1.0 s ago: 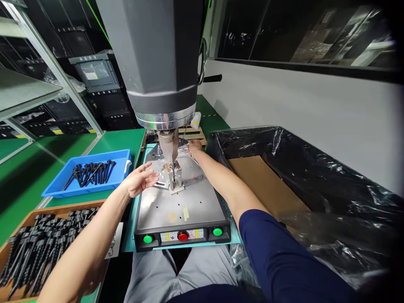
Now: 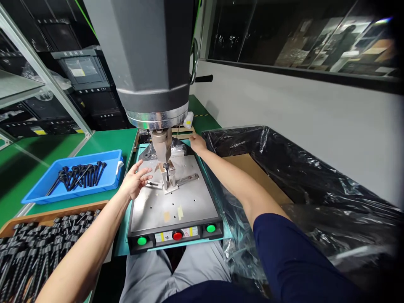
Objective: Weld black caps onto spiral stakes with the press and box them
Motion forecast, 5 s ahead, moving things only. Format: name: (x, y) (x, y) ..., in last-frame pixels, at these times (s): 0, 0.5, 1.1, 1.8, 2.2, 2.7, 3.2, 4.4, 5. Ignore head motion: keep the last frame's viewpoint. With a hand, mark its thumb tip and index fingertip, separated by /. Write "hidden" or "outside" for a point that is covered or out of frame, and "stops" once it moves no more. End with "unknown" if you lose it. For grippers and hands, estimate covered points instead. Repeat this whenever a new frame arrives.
clear plastic film: (169, 155) (161, 160) stops
left hand: (150, 168)/(142, 160) (155, 175)/(154, 163) (160, 180)/(164, 171) (137, 203)/(139, 196) (139, 248)/(127, 235) (139, 239)/(129, 232) (139, 239)/(130, 232) (161, 183)/(156, 167) (161, 181)/(156, 166)
right hand: (190, 136)/(189, 139) (172, 174)/(170, 161) (171, 180)/(167, 168) (196, 197)/(196, 183) (212, 231)/(215, 214) (213, 228)/(218, 214) (213, 229)/(219, 214) (166, 184)/(164, 182) (164, 167)/(164, 163)

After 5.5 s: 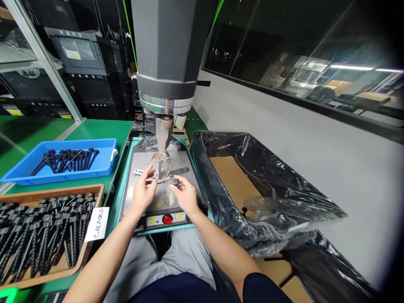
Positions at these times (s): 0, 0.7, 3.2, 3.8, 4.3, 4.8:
black spiral stake with cap: (175, 183) (136, 196) hidden hidden hidden hidden
left hand: (157, 179)/(152, 165) (135, 210)/(136, 210) (2, 253)/outside outside outside (117, 226)/(114, 218)
right hand: (171, 185)/(173, 177) (167, 195)/(168, 188) unknown

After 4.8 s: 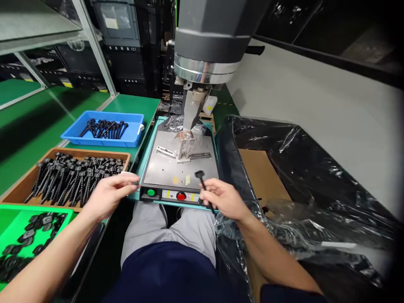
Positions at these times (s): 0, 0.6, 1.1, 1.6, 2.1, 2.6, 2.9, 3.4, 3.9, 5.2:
black spiral stake: (203, 185) (185, 186) (183, 184) (179, 185) (178, 183) (189, 184) (189, 167) (192, 147) (189, 134) (187, 136)
small black cap: (136, 183) (181, 177) (178, 176) (174, 178) (174, 177) (182, 171) (186, 154) (192, 139) (189, 133) (187, 133)
left hand: (140, 187)/(138, 181) (178, 178)/(177, 173) (176, 179)/(175, 173) (172, 179)/(170, 174) (172, 181)/(171, 177) (182, 175)/(184, 170) (169, 148)/(166, 141) (178, 136)/(176, 134) (182, 132)/(177, 130) (183, 140)/(180, 133)
right hand: (200, 192)/(199, 188) (182, 195)/(181, 192) (182, 193)/(178, 188) (178, 195)/(173, 191) (177, 195)/(174, 190) (185, 172)/(178, 170) (184, 155)/(185, 155) (188, 142)/(189, 135) (186, 136)/(186, 130) (196, 131)/(196, 136)

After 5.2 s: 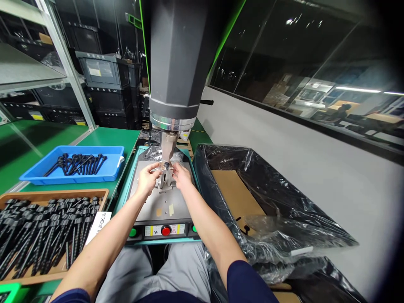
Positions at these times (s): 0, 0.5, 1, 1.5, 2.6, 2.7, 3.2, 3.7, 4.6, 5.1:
black spiral stake: (166, 170) (165, 172) (165, 172) (165, 172) (165, 172) (165, 172) (165, 172) (165, 169) (171, 184) (166, 193)
small black cap: (167, 164) (167, 164) (167, 164) (167, 164) hidden hidden hidden (167, 165) (173, 183) (167, 191)
left hand: (163, 171)/(160, 164) (164, 172)/(161, 164) (159, 180)/(155, 172) (134, 230)/(123, 216) (143, 221)/(141, 210) (149, 210)/(150, 205) (161, 167)/(156, 162) (162, 163)/(155, 159) (163, 172)/(153, 166) (165, 201)/(165, 200)
right hand: (175, 162)/(175, 165) (177, 162)/(175, 167) (182, 171)/(174, 176) (199, 222)/(205, 210) (198, 228)/(205, 213) (199, 225)/(204, 213) (177, 196)/(176, 193) (173, 172)/(173, 167) (170, 188)/(174, 182) (162, 194)/(165, 187)

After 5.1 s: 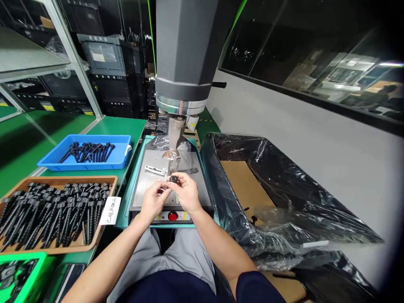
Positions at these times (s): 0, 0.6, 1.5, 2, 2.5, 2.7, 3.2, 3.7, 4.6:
black spiral stake: (172, 180) (50, 222) hidden hidden hidden hidden hidden hidden hidden
black spiral stake: hidden hidden hidden hidden hidden (243, 174) (184, 211) (177, 219) (167, 210)
small black cap: hidden hidden hidden hidden (115, 224) (149, 206) (163, 203) (161, 200) (161, 199)
left hand: (172, 189)/(172, 188) (64, 211)/(60, 215) (20, 267)/(9, 278) unknown
right hand: (168, 182)/(172, 175) (166, 197)/(166, 195) unknown

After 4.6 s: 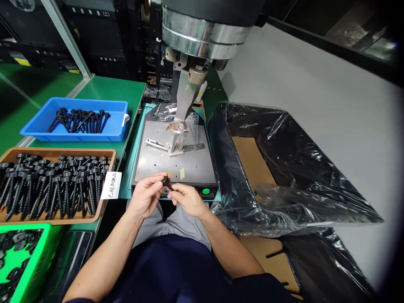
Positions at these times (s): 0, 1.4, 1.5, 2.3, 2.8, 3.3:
black spiral stake: (172, 189) (181, 136) (182, 133) stops
small black cap: (165, 180) (181, 132) (182, 129) (179, 124) stops
left hand: (162, 184)/(160, 178) (179, 129)/(173, 122) (179, 128)/(173, 121) (178, 126)/(170, 120) (183, 133)/(173, 124) (180, 135)/(169, 125)
right hand: (170, 193)/(167, 197) (178, 135)/(179, 128) (179, 133)/(180, 126) (179, 124)/(178, 122) (190, 136)/(188, 129) (189, 147)/(187, 143)

